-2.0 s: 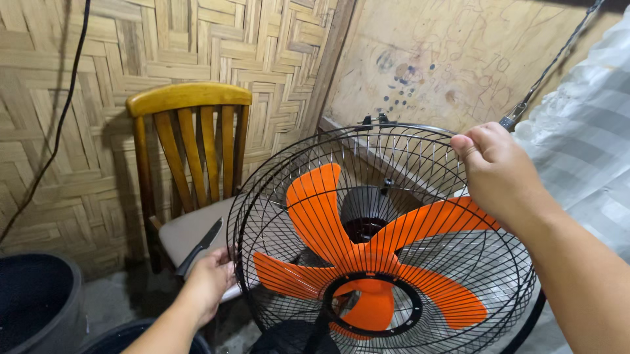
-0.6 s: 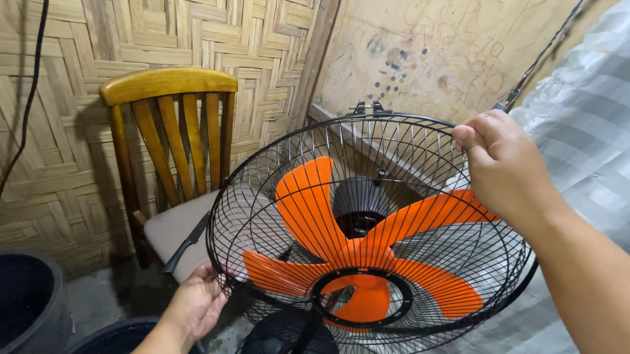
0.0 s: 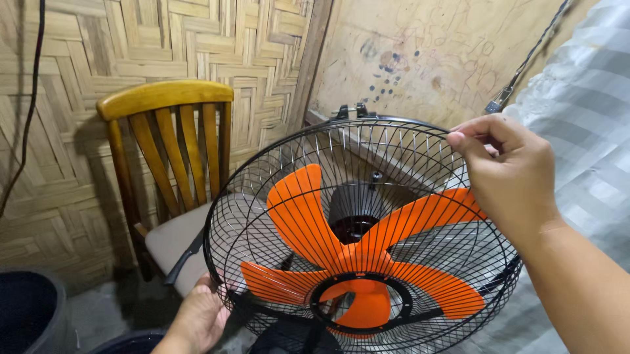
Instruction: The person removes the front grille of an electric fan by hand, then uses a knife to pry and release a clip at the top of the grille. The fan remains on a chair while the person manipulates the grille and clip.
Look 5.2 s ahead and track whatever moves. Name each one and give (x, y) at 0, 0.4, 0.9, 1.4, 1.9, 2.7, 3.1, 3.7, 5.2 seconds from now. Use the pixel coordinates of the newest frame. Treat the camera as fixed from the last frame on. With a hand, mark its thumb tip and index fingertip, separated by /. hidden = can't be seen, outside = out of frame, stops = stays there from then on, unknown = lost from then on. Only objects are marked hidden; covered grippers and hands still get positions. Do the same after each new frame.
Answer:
pedestal fan with orange blades: (359, 244) (358, 244) (361, 245) (360, 246) (357, 245) (352, 252) (352, 251) (327, 232) (286, 133)
black wire front grille: (362, 275) (359, 273) (361, 275) (361, 278) (355, 283) (349, 287) (346, 283) (327, 251) (287, 139)
black plastic grille rim band: (443, 310) (452, 292) (455, 300) (247, 310) (247, 309) (241, 313) (238, 318) (212, 324) (203, 228)
left hand: (231, 293)/(228, 262) (227, 285)/(225, 263) (228, 286)/(227, 267) (219, 278)/(224, 265) (224, 275)/(223, 266) (225, 276)/(220, 267) (222, 277)/(217, 268) (170, 270)/(182, 259) (162, 178)/(171, 171)
right hand: (454, 137)/(458, 137) (451, 141)/(457, 135) (446, 137)/(459, 132) (465, 156)/(480, 144) (502, 192)/(523, 187) (512, 246)/(516, 241) (534, 245)/(505, 245) (491, 176)/(468, 199) (368, 80)/(369, 102)

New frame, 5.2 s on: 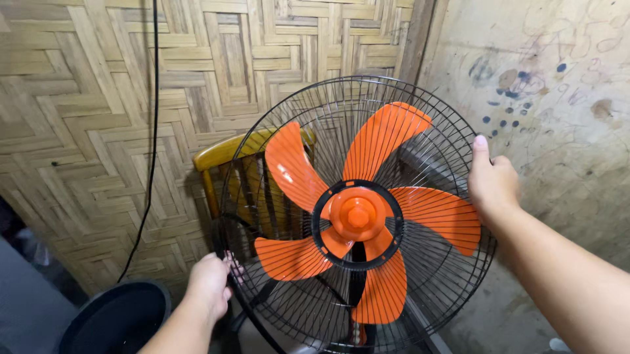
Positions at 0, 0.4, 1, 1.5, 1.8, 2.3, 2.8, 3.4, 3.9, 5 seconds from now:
pedestal fan with orange blades: (356, 216) (345, 209) (319, 194) (309, 195) (308, 192) (305, 191) (302, 191) (301, 190) (301, 192) (303, 187)
black wire front grille: (357, 224) (344, 217) (322, 199) (311, 199) (310, 195) (308, 189) (308, 193) (306, 191) (310, 205) (307, 189)
black plastic grille rim band: (258, 325) (257, 315) (250, 300) (261, 301) (260, 297) (249, 287) (260, 277) (255, 276) (255, 275) (250, 272)
left hand: (226, 263)/(233, 256) (223, 255)/(226, 253) (208, 243)/(214, 240) (207, 254)/(212, 258) (197, 245)/(205, 248) (194, 223)/(202, 229) (202, 221)/(206, 236) (189, 227)/(196, 234) (192, 232)/(197, 239) (204, 209)/(206, 209)
right hand: (479, 139)/(486, 166) (438, 155)/(452, 153) (387, 152)/(404, 142) (366, 146)/(376, 140) (370, 147)/(384, 135) (367, 136)/(380, 135) (359, 136)/(380, 134) (358, 132)/(389, 133) (360, 132)/(384, 136) (360, 123)/(379, 137)

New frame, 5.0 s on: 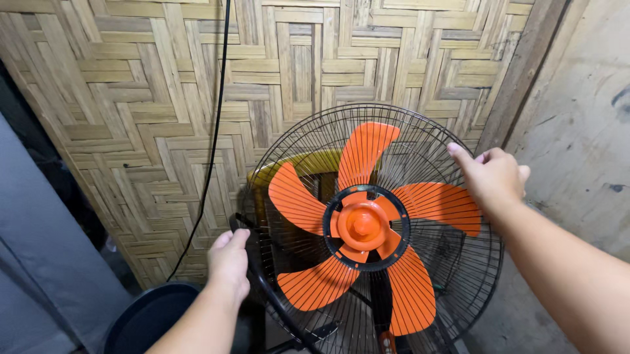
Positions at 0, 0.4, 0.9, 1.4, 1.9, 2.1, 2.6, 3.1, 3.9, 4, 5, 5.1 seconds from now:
black plastic grille rim band: (283, 315) (305, 306) (301, 315) (302, 313) (308, 314) (305, 311) (301, 317) (286, 327) (299, 312) (301, 311) (316, 309) (320, 308)
left hand: (245, 230)/(249, 228) (246, 227)/(249, 233) (246, 232)/(246, 232) (250, 233)/(251, 238) (249, 230)/(246, 240) (251, 231)/(246, 245) (252, 237)/(249, 249) (233, 234)/(237, 233) (248, 224)/(250, 227) stops
right hand: (452, 152)/(476, 173) (446, 148)/(477, 157) (449, 149)/(473, 162) (451, 148)/(471, 172) (448, 148)/(472, 170) (450, 147)/(473, 164) (461, 157)/(462, 159) (468, 157)/(471, 166) (475, 153)/(481, 165) (475, 154)/(479, 167) (512, 248)/(490, 272) (511, 242)/(492, 264)

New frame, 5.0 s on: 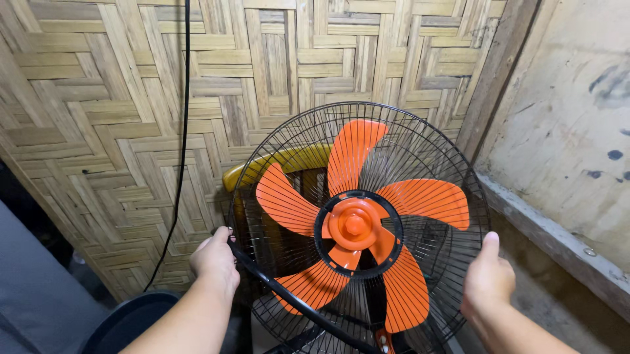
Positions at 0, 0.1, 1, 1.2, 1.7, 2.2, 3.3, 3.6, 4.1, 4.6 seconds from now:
pedestal fan with orange blades: (354, 224) (354, 225) (355, 226) (357, 226) (358, 226) (357, 225) (322, 311) (323, 310) (326, 305) (331, 308)
black wire front grille: (358, 233) (359, 231) (361, 229) (363, 227) (367, 226) (364, 227) (325, 301) (323, 301) (324, 297) (326, 305)
black plastic grille rim band: (305, 310) (309, 309) (302, 309) (300, 311) (302, 311) (294, 319) outside outside outside outside
left hand: (228, 229)/(230, 234) (230, 228)/(231, 235) (233, 227)/(233, 233) (234, 226)/(234, 233) (236, 225)/(233, 230) (230, 234)/(232, 237) (271, 325)/(268, 330) outside outside outside
right hand: (495, 235)/(474, 259) (494, 230)/(476, 252) (496, 226)/(479, 249) (500, 227)/(475, 241) (499, 226)/(477, 233) (499, 225)/(491, 258) (427, 258)/(420, 280) (418, 253)/(415, 276) (418, 251)/(418, 273) (424, 260)/(424, 277)

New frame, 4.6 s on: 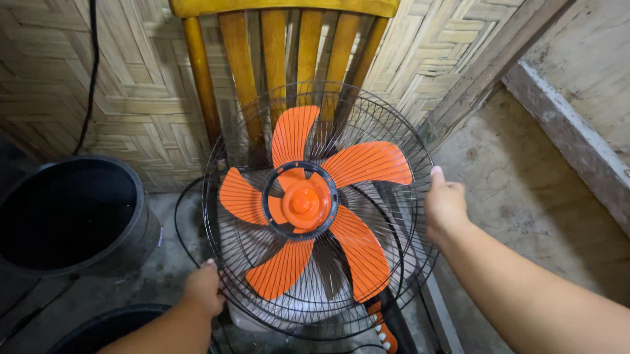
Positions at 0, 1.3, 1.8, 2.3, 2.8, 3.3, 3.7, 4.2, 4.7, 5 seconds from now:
pedestal fan with orange blades: (305, 205) (460, 143) (434, 153) (395, 193) (331, 269) (429, 350) (360, 280) (260, 185) (287, 154) (288, 164)
black wire front grille: (300, 201) (491, 105) (453, 146) (418, 128) (299, 202) (284, 187) (275, 178) (267, 169) (299, 149) (297, 157)
black plastic grille rim band: (281, 329) (277, 337) (272, 287) (292, 245) (283, 257) (252, 257) (232, 257) (212, 257) (188, 248) (137, 147)
black-handled knife: (257, 267) (257, 267) (257, 267) (257, 267) (257, 267) outside outside (343, 304) (381, 232) (385, 247)
left hand: (209, 261)/(221, 266) (124, 148)/(151, 168) (135, 93)/(170, 111) (159, 84)/(201, 106) (181, 144)/(214, 158) (152, 173)/(182, 187) (136, 178)/(164, 199) (138, 157)/(157, 178) (142, 172)/(166, 189) (139, 185)/(169, 205)
right hand: (437, 167)/(429, 186) outside outside outside outside outside outside (345, 266)/(344, 265) (394, 178)/(376, 183) (400, 188)/(380, 194)

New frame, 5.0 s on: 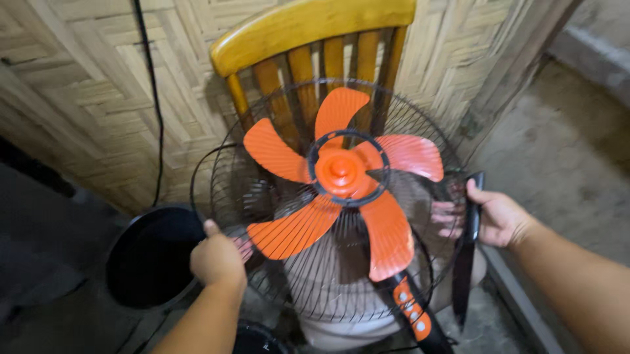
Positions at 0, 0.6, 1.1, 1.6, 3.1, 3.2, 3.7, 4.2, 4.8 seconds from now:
pedestal fan with orange blades: (341, 177) (414, 162) outside outside outside outside outside outside (619, 140)
black wire front grille: (348, 168) (435, 158) outside outside outside outside outside outside outside
black plastic grille rim band: (202, 187) (232, 148) outside (402, 246) (423, 277) (415, 268) (421, 244) (429, 240) (426, 223)
black-handled knife: (467, 251) (580, 284) outside outside outside outside outside outside outside
left hand: (208, 221)/(236, 236) (238, 188)/(264, 209) (341, 72)/(362, 106) (367, 81)/(386, 114) (349, 103)/(374, 119) (342, 109)/(365, 124) (347, 97)/(366, 117) (352, 90)/(366, 113) (338, 56)/(350, 97)
right hand: (471, 180)/(447, 192) (623, 206)/(574, 199) outside outside outside outside outside outside outside

